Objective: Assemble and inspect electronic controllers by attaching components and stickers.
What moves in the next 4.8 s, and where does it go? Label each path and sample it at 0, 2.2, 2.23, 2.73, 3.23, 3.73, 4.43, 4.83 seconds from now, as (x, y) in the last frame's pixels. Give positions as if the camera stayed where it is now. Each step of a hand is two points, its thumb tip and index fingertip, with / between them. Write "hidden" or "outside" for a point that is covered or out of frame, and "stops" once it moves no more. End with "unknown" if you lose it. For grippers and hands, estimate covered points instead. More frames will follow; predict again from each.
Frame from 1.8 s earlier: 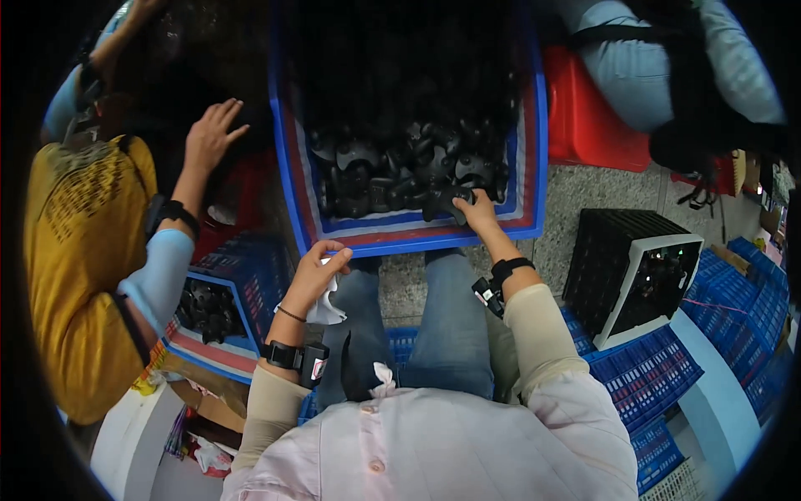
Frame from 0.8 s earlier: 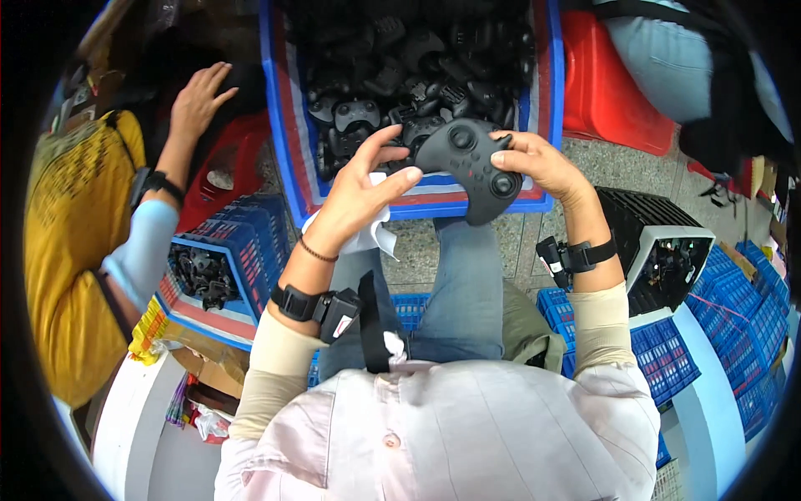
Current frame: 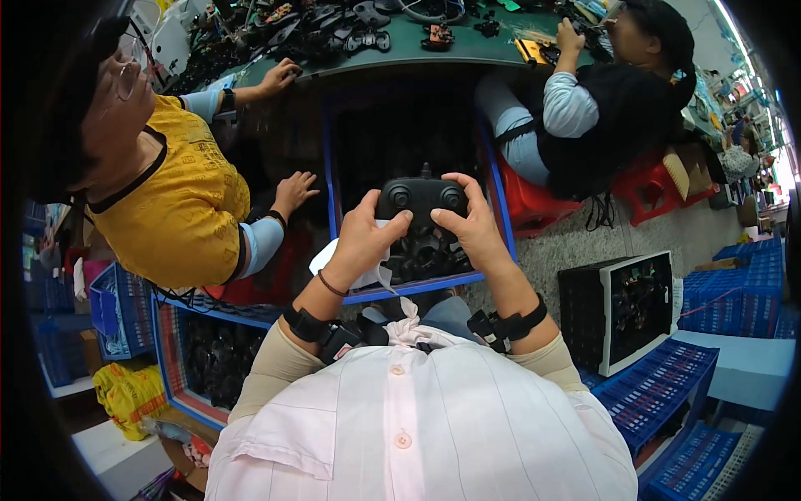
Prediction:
black game controller: (423, 199) (442, 173) (444, 170) (426, 149) (390, 164) (433, 151) (446, 140) (367, 164)
white sticker backing sheet: (357, 267) (384, 241) (391, 244) (400, 228) (415, 227) (437, 205) (419, 215) (366, 242)
left hand: (409, 215)/(398, 200) (437, 187)/(426, 167) (439, 184)/(429, 166) (419, 157)/(407, 157) (378, 168)/(356, 146) (403, 168)/(397, 128) (427, 125)/(417, 88) (363, 146)/(367, 122)
right hand: (436, 215)/(445, 181) (458, 188)/(472, 162) (462, 185)/(479, 157) (422, 231)/(424, 213) (456, 196)/(456, 192) (472, 178)/(481, 159) (462, 186)/(462, 173) (395, 202)/(391, 186)

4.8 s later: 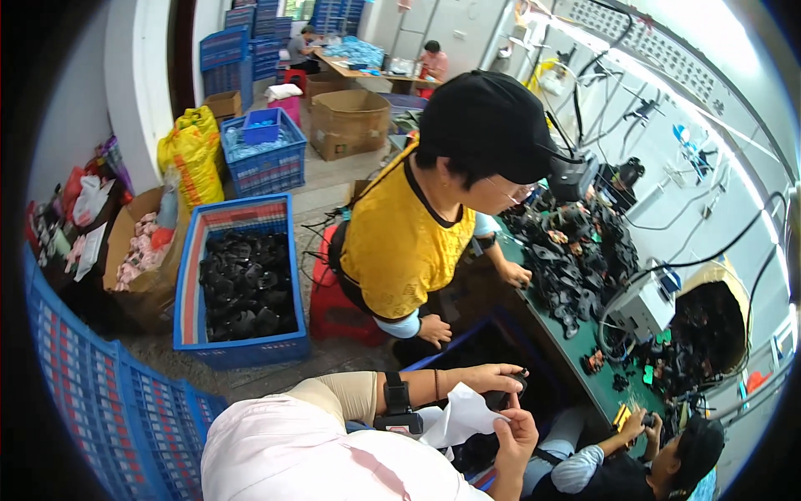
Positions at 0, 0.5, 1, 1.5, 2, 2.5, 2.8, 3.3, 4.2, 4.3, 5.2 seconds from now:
black game controller: (506, 391) (482, 362) (490, 391) (508, 408) (507, 419) (506, 419) (508, 418) (511, 424) (515, 418) (515, 418) (508, 410)
white sticker backing sheet: (459, 417) (447, 405) (456, 423) (463, 435) (457, 440) (455, 440) (460, 441) (468, 436) stops
left hand: (519, 385)/(529, 374) (474, 365)/(487, 366) (483, 407)/(485, 402) (499, 420)/(490, 420) (497, 427)/(487, 427) (494, 428)/(485, 428) (499, 426)/(493, 427) (499, 422)/(493, 422) (496, 410)/(495, 411) (497, 410)/(496, 411) (491, 412)/(488, 413)
right hand: (496, 422)/(505, 415) (484, 396)/(496, 385) (485, 409)/(502, 405) (503, 426)/(509, 421) (500, 434)/(505, 435) (496, 434)/(504, 433) (501, 434)/(507, 432) (515, 440)/(518, 437) (516, 432)/(518, 431) (517, 431)/(520, 430) (520, 421)/(525, 415)

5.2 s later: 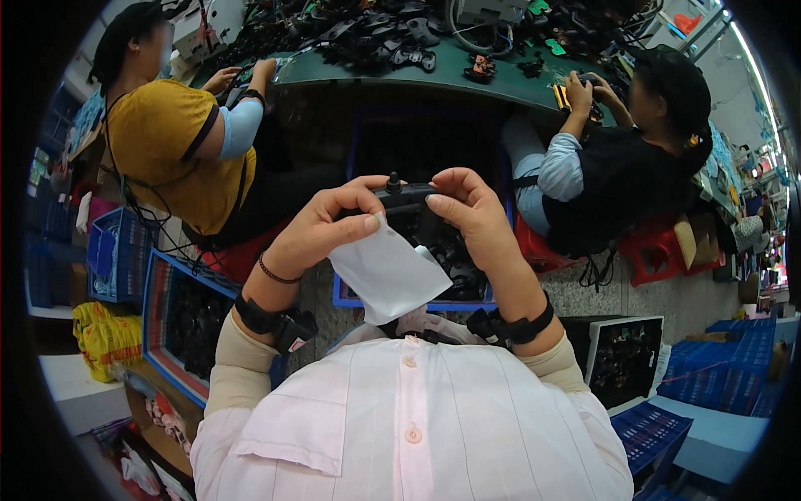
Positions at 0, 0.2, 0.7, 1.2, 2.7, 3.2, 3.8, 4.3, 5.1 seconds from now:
black game controller: (403, 198) (398, 199) (370, 194) (375, 196) (256, 312) (203, 308) hidden hidden hidden
black game controller: hidden hidden hidden hidden hidden hidden (427, 266) (431, 259) (461, 241)
white sticker backing sheet: (388, 271) (384, 263) (374, 260) (373, 264) (360, 250) (451, 246) (450, 346) (454, 333) (487, 293)
left hand: (378, 225)/(379, 227) (377, 212)/(379, 214) (370, 218)/(379, 216) (373, 220)/(376, 223) (242, 309)/(242, 299) (216, 315)/(213, 313) (424, 278)/(416, 264) (431, 266)/(429, 255) (446, 226)/(456, 222)
right hand: (434, 194)/(437, 181) (436, 191)/(440, 182) (392, 221)/(386, 209) (393, 218)/(393, 215) (368, 233)/(370, 231) (467, 238)/(469, 236) (456, 336)/(456, 336) (456, 316)/(459, 314) (511, 239)/(514, 238)

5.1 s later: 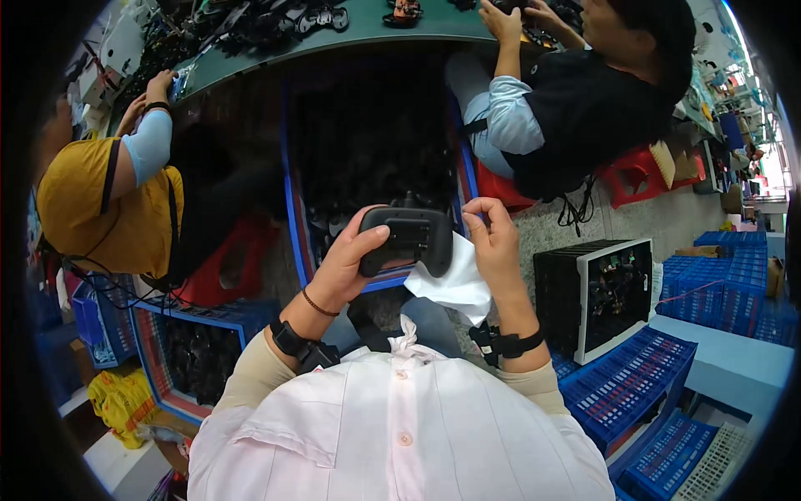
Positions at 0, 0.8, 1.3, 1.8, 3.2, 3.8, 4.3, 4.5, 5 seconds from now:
black game controller: (407, 237) (397, 231) (394, 224) (392, 227) (243, 306) hidden hidden hidden hidden
white sticker backing sheet: (453, 282) (463, 311) (435, 299) (423, 298) (436, 294) (393, 261) (434, 218) (453, 209) (464, 201)
left hand: (383, 223)/(397, 210) (380, 232)/(386, 201) (381, 234)/(384, 199) (382, 246)/(378, 200) (228, 302)/(228, 295) (338, 282)/(339, 250) (402, 215)/(409, 206) (421, 197)/(425, 188) (444, 195)/(447, 185)
right hand: (469, 213)/(473, 210) (450, 226)/(449, 220) (448, 217)/(449, 209) (449, 219)/(451, 210) (412, 230)/(408, 223) (404, 192)/(408, 182) (496, 192)/(474, 192) (492, 222)/(483, 212) (485, 236)/(490, 228)

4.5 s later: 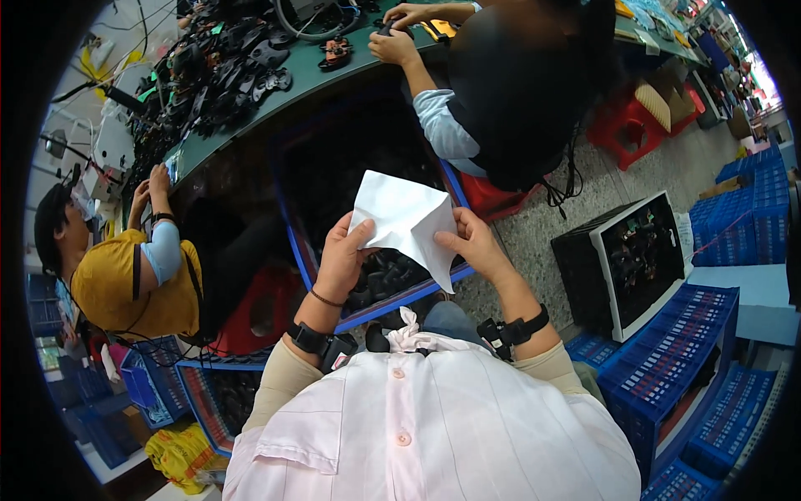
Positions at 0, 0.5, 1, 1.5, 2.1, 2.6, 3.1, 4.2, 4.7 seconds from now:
white sticker backing sheet: (404, 223) (413, 212) (424, 275) (485, 306) (514, 384) (514, 494) outside (264, 493) (240, 491)
left hand: (370, 220)/(377, 211) (389, 212)/(394, 203) (400, 265)/(399, 215) (451, 302)/(464, 286) (531, 367)/(539, 361) (523, 432)/(528, 422) outside (272, 498)/(269, 493) (249, 500)/(245, 500)
right hand: (441, 225)/(439, 217) (444, 240)/(451, 230) (436, 291)/(457, 267) (485, 333)/(501, 322) (541, 374)/(548, 372) outside outside (247, 488)/(248, 491) (224, 485)/(228, 484)

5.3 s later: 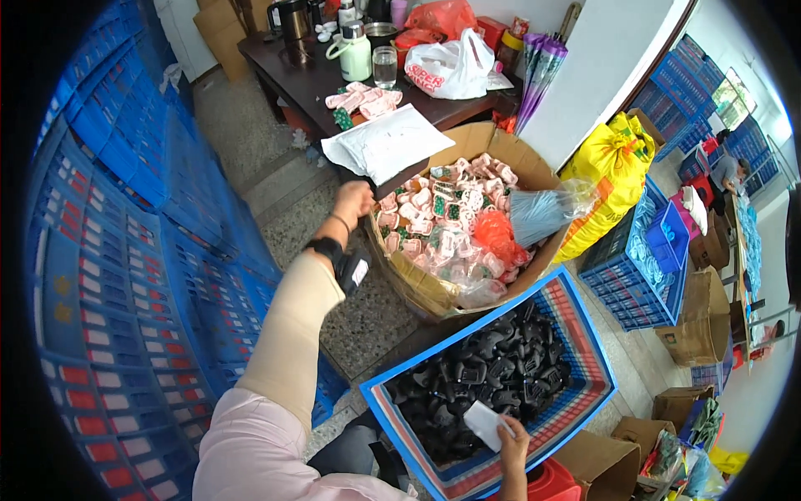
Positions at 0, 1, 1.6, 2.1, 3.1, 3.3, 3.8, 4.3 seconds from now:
white sticker backing sheet: (486, 425) (456, 435) (458, 437) (468, 464) outside outside (564, 496) outside
sheets of round holographic stickers: hidden (336, 149) (341, 157) (291, 167) outside outside (556, 489) outside
left hand: (366, 183)/(367, 188) (365, 170)/(354, 163) (332, 169)/(333, 169) (259, 146)/(264, 143) (606, 493)/(610, 475) outside/(586, 477) outside outside
right hand: (498, 427)/(499, 417) (467, 439)/(469, 429) (469, 439)/(471, 430) (493, 456)/(491, 453) outside/(588, 500) outside/(623, 493) (598, 461)/(587, 457) (510, 487)/(494, 489)

